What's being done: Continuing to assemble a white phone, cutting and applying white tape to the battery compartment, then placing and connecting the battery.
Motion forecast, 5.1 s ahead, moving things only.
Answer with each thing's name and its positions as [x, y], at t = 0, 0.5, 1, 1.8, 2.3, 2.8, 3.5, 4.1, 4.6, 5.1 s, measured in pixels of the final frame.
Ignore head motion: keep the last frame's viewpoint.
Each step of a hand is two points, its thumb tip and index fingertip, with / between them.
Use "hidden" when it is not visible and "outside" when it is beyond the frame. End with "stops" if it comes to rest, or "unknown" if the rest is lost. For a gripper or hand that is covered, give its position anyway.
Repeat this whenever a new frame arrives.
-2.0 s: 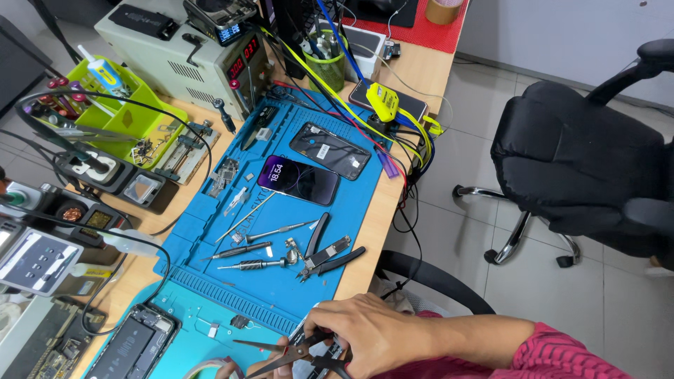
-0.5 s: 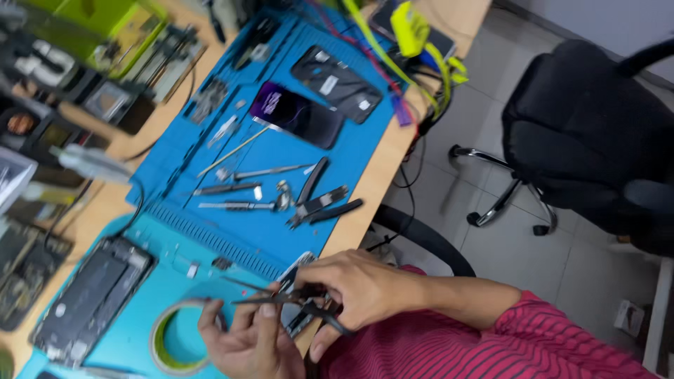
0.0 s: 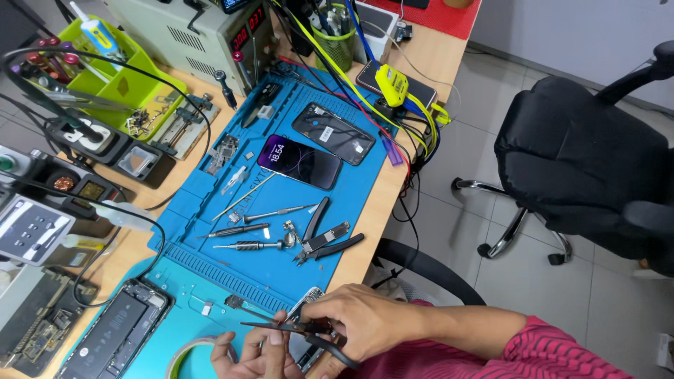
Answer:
black scissors with pink handle rings: [299, 327] [298, 329] [314, 288] [330, 232] [331, 236] [330, 229] stops
small piece of red tape: hidden hidden hidden hidden [265, 338] [267, 334] [332, 346] [346, 341] [319, 292] [317, 293]
left hand: [272, 337]/[234, 340] [273, 336]/[238, 341] [273, 339]/[235, 340] [258, 353]/[226, 356] [264, 348]/[235, 351] [262, 352]/[239, 348] outside/[312, 376] outside outside outside
right hand: outside/[330, 337] outside/[318, 345] [320, 348]/[323, 294] [368, 252]/[358, 233] [364, 251]/[356, 231] [409, 184]/[409, 135] [360, 324]/[358, 316] [352, 329]/[355, 319] [328, 288]/[331, 286] [326, 288]/[327, 286]

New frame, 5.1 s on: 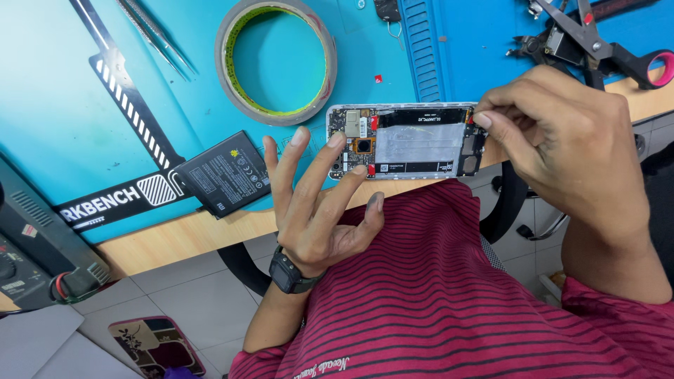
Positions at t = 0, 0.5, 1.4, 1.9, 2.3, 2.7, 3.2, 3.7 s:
left hand: [380, 200]/[367, 176] [381, 198]/[368, 176] [381, 203]/[368, 175] [381, 200]/[367, 176] [379, 198]/[365, 175] [378, 195]/[364, 172] [452, 190]/[443, 130] [455, 190]/[452, 126]
right hand: [481, 117]/[489, 117] [480, 116]/[489, 119] [501, 133]/[474, 125] [504, 131]/[478, 121] [438, 202]/[476, 122] [434, 197]/[474, 121] [436, 193]/[469, 125] [439, 194]/[469, 126]

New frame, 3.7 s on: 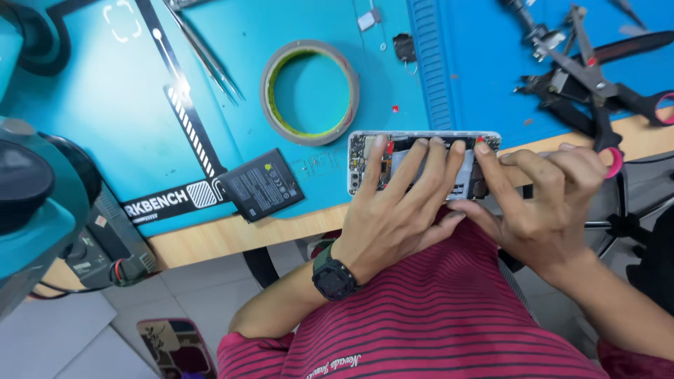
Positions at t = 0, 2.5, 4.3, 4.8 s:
black phone battery: [261, 185] [273, 156] [259, 129] [253, 136]
left hand: [467, 210]/[463, 152] [311, 177]/[284, 151] [277, 165]/[247, 124] [265, 183]/[201, 181]

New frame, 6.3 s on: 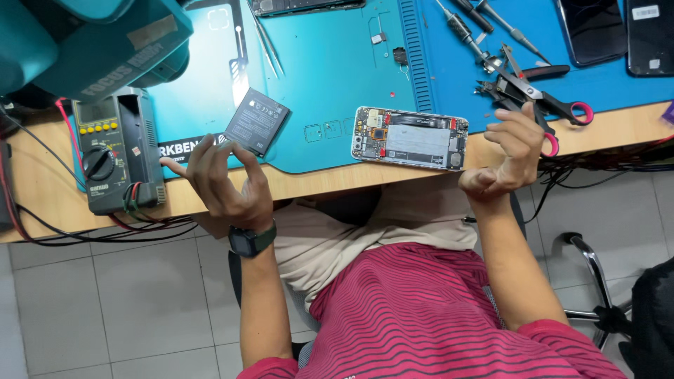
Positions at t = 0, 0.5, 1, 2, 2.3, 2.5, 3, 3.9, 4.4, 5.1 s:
black phone battery: [256, 122] [281, 50] [340, 49] [389, 151] [469, 23] stops
gray mesh office chair: [353, 295] [353, 295] [353, 295] [384, 307] [395, 299] [377, 301] hidden hidden hidden [394, 336]
left hand: [233, 152]/[230, 154] [249, 161]/[241, 159] [249, 157]/[242, 156] [263, 146]/[257, 138] unknown
right hand: [485, 192]/[486, 140] [488, 205]/[487, 168] [481, 202]/[483, 163] [496, 366]/[505, 378] outside outside outside outside outside outside

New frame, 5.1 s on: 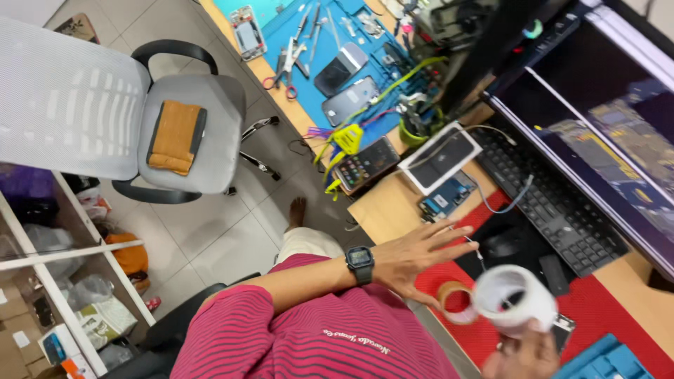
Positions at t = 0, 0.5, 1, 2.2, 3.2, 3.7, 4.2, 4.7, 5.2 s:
white tape roll: [514, 300] [280, 200] [273, 208] [228, 132] [200, 88] [181, 55] [232, 77] [179, 57] [208, 65]
left hand: [441, 315]/[474, 252] [252, 225]/[297, 195] [256, 223]/[293, 190] [183, 121]/[229, 139] [160, 89]/[191, 105] [158, 49]/[193, 61] [206, 102]/[239, 93] [173, 61]/[188, 63] [197, 79]/[204, 77]
right hand: [534, 325]/[537, 320] [269, 215]/[296, 202] [249, 216]/[276, 223] [209, 137]/[225, 139] [184, 101]/[198, 105] [172, 72]/[178, 65] [212, 81]/[225, 79] [172, 67]/[172, 58] [192, 72]/[209, 70]

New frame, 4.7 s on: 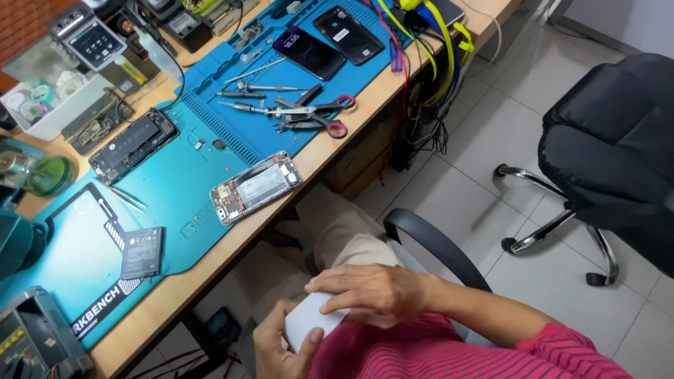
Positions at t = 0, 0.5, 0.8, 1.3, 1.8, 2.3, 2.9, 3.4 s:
white tape roll: [314, 320] [317, 275] [272, 252] [282, 284] [282, 303] [295, 308] [296, 303] [305, 290]
left hand: [322, 335]/[311, 329] [337, 312]/[336, 289] [296, 279]/[302, 261] [303, 316]/[303, 304] [312, 329]/[304, 319] [315, 339]/[310, 326] [317, 332]/[310, 314] [326, 311]/[297, 281]
right hand: [342, 320]/[327, 313] [342, 282]/[332, 253] [307, 253]/[302, 227] [317, 319]/[311, 259] [314, 322]/[304, 279] [324, 316]/[327, 295] [322, 293]/[323, 289] [311, 292]/[315, 294]

